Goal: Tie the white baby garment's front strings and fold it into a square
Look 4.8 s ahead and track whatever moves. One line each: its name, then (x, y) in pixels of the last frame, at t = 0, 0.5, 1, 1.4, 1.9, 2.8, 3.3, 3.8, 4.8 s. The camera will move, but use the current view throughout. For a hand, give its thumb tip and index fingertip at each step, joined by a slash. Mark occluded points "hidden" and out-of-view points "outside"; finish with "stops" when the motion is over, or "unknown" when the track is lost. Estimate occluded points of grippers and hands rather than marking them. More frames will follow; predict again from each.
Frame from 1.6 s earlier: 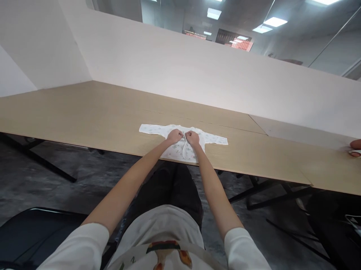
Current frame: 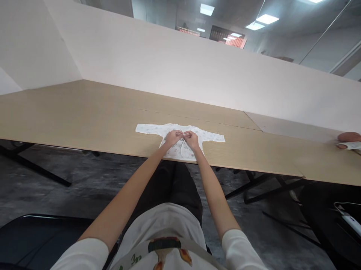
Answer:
left hand: (182, 136)/(183, 134) (181, 136)/(182, 132) (180, 137)/(181, 133) (179, 137)/(181, 137) (181, 144)/(183, 144) (183, 142)/(183, 142) (183, 144)/(183, 142) (181, 143)/(184, 143) (165, 133)/(164, 129)
right hand: (184, 137)/(184, 134) (186, 137)/(184, 134) (187, 137)/(185, 134) (187, 138)/(182, 138) (184, 142)/(183, 139) (185, 144)/(184, 140) stops

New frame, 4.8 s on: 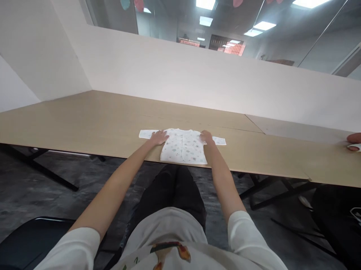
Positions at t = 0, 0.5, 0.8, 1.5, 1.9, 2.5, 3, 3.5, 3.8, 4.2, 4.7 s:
white patterned baby garment: (183, 145) (184, 145) (202, 136) (195, 131) (182, 113) (181, 141) stops
left hand: (168, 137)/(167, 134) (156, 132)/(155, 132) (156, 115)/(156, 114) (158, 118)/(157, 117) (139, 103)/(137, 102) (131, 140)/(134, 143) (140, 139)/(138, 138) stops

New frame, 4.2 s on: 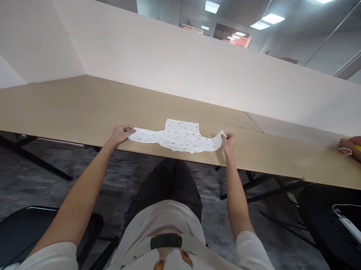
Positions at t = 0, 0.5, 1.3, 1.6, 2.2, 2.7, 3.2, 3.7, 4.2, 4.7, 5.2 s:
left hand: (136, 131)/(134, 130) (136, 131)/(134, 129) (136, 130)/(134, 129) (155, 116)/(155, 114) (188, 134)/(188, 130) (161, 145)/(163, 147) (163, 142)/(165, 144) (164, 141)/(165, 143) (163, 130)/(163, 131) (162, 130)/(163, 130) (165, 130)/(165, 130)
right hand: (223, 135)/(224, 135) (189, 131)/(191, 128) (170, 149)/(171, 145) (135, 221)/(136, 217) (139, 220)/(136, 219) (203, 154)/(197, 153) (202, 149)/(198, 148) (203, 148)/(199, 148) (207, 137)/(203, 136) (199, 134)/(196, 134) (200, 134)/(197, 134)

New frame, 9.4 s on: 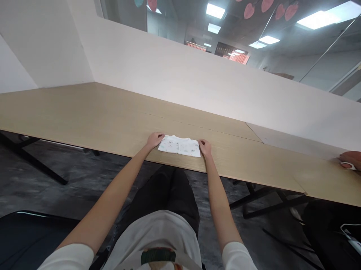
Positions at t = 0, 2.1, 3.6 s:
right hand: (199, 142)/(197, 142) (217, 145)/(218, 145) (186, 138)/(184, 137)

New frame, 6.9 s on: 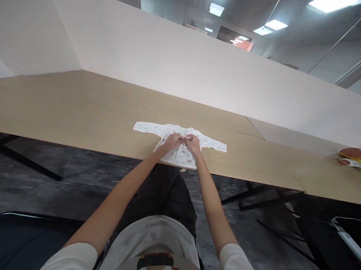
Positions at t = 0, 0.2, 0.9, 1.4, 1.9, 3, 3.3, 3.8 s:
left hand: (184, 140)/(184, 142) (183, 139)/(185, 141) (180, 147)/(180, 148) (181, 146)/(180, 148) (179, 148)/(182, 148) (182, 149)/(182, 148) (179, 148)/(181, 148) (179, 142)/(180, 144)
right hand: (185, 138)/(185, 137) (190, 139)/(190, 136) (183, 148)/(181, 147) (184, 149)/(184, 146) (185, 148)/(185, 145) (184, 148)/(183, 145) (186, 149)/(184, 145) (185, 136)/(186, 137)

